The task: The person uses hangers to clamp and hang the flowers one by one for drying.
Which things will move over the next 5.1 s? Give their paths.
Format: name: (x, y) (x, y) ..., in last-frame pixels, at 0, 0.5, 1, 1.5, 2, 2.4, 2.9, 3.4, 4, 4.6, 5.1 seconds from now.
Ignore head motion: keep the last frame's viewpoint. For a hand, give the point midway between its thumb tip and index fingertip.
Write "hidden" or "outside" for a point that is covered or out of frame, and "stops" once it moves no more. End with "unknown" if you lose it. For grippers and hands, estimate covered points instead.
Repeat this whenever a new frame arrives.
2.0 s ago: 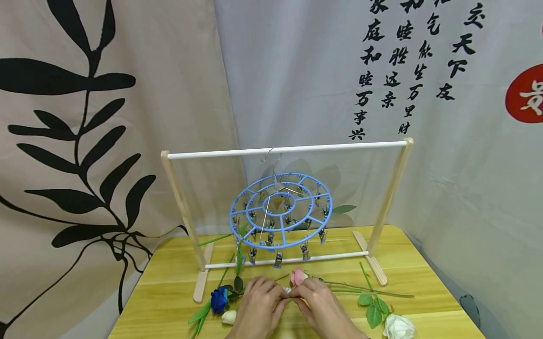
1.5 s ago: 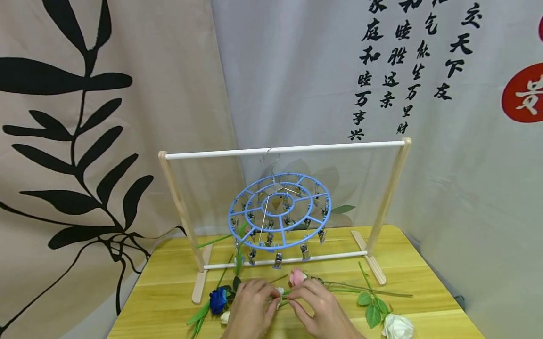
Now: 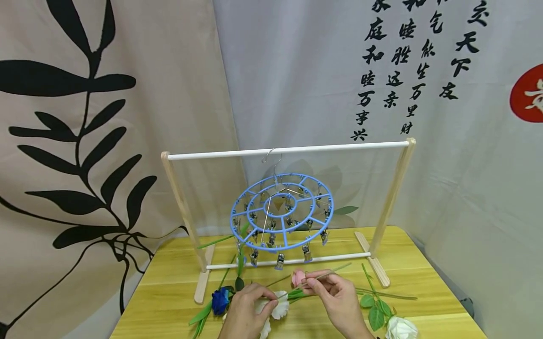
white iris flower: (281, 300) (276, 303) (275, 301) (272, 297) (273, 295) (272, 294) (271, 290) (268, 292) (266, 291) (289, 267) (289, 266)
left hand: (276, 301) (269, 283) (266, 270) (273, 261) (283, 259) (285, 258) (282, 258) (278, 256) (278, 253) (282, 253) (283, 253)
right hand: (305, 279) (305, 277) (303, 276) (297, 272) (294, 270) (292, 269) (297, 266) (302, 265) (298, 265) stops

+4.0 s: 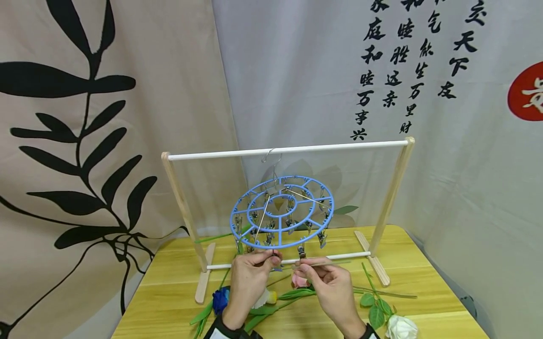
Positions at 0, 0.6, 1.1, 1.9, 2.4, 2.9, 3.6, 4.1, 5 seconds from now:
white iris flower: (266, 290) (291, 267) (293, 266) (285, 283) (284, 280) (277, 275) (263, 268) (252, 263) (242, 258)
left hand: (278, 253) (282, 252) (283, 253) (287, 258) (283, 257) (275, 254) (258, 246) (248, 244) (230, 247)
right hand: (299, 264) (296, 265) (297, 264) (296, 265) (294, 267) (295, 273) (305, 286) (315, 291) (328, 287)

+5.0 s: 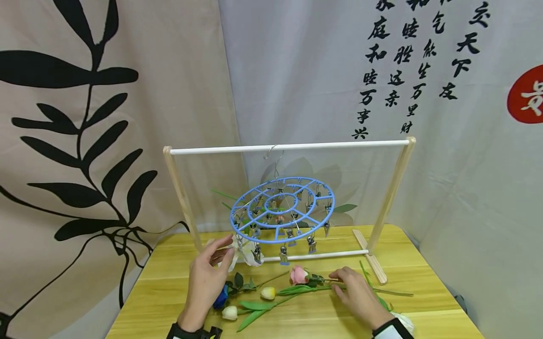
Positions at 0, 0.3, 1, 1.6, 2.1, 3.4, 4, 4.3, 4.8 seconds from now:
pink rose: (316, 279) (316, 277) (315, 274) (310, 272) (301, 276) (296, 271) (312, 269) (321, 263) (320, 260)
left hand: (231, 243) (229, 255) (257, 287) (276, 284) (293, 289) (284, 287) (292, 288) (295, 278) (287, 262)
right hand: (327, 284) (327, 283) (328, 280) (320, 274) (300, 285) (305, 278) (319, 259) stops

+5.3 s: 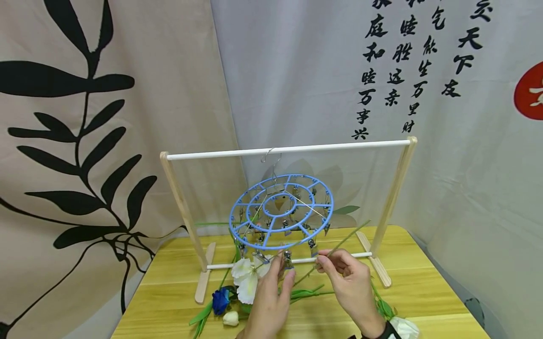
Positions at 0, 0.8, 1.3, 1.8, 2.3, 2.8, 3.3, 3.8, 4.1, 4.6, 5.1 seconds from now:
pink rose: (300, 281) (290, 282) (280, 282) (274, 279) (273, 276) (271, 273) (276, 275) (269, 270) (261, 268) (245, 265) (231, 256)
left hand: (288, 259) (283, 255) (281, 258) (280, 256) (279, 257) (279, 254) (281, 256) (274, 256) (265, 254) (251, 249) (236, 243)
right hand: (316, 260) (312, 258) (310, 259) (305, 261) (303, 261) (301, 261) (297, 264) (296, 269) (302, 275) (318, 281) (345, 280)

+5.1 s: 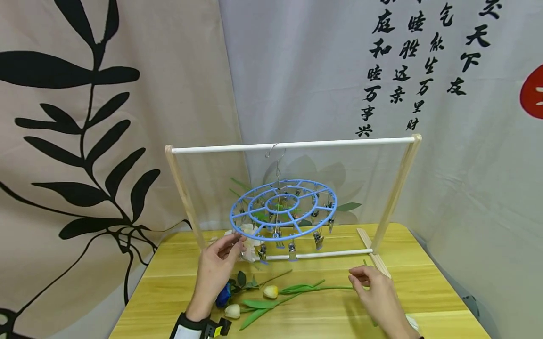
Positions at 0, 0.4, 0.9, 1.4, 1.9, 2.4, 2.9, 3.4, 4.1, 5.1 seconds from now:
pink rose: (239, 250) (235, 242) (239, 230) (242, 231) (261, 277) stops
white rose with leaves: (404, 321) (404, 321) (377, 312) (378, 308) (365, 301) (327, 298) (308, 311) (306, 320) (308, 319) (350, 314)
left hand: (239, 238) (232, 233) (231, 232) (234, 235) (230, 246) (258, 278) (291, 290) (298, 298) (296, 303) (303, 281)
right hand: (346, 276) (368, 284) (374, 291) (375, 289) (358, 276) (330, 279) (306, 293) (299, 296) (303, 292) (322, 268)

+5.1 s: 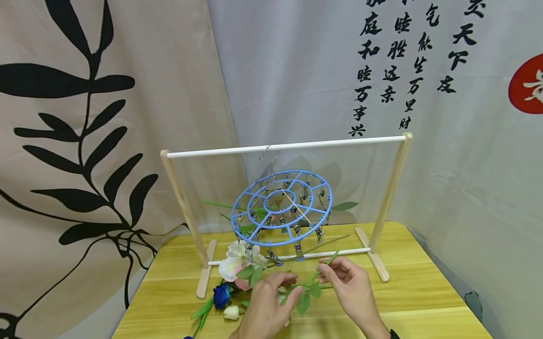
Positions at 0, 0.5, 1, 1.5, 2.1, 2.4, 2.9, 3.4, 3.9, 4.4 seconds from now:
white rose with leaves: (303, 295) (310, 292) (312, 287) (302, 284) (290, 284) (284, 286) (276, 285) (271, 282) (266, 277) (266, 276)
left hand: (298, 280) (302, 269) (301, 262) (290, 252) (282, 247) (279, 249) (274, 248) (271, 248) stops
right hand: (317, 267) (322, 265) (325, 261) (319, 257) (307, 257) (303, 259) (296, 261) (292, 262) (285, 261) (285, 260)

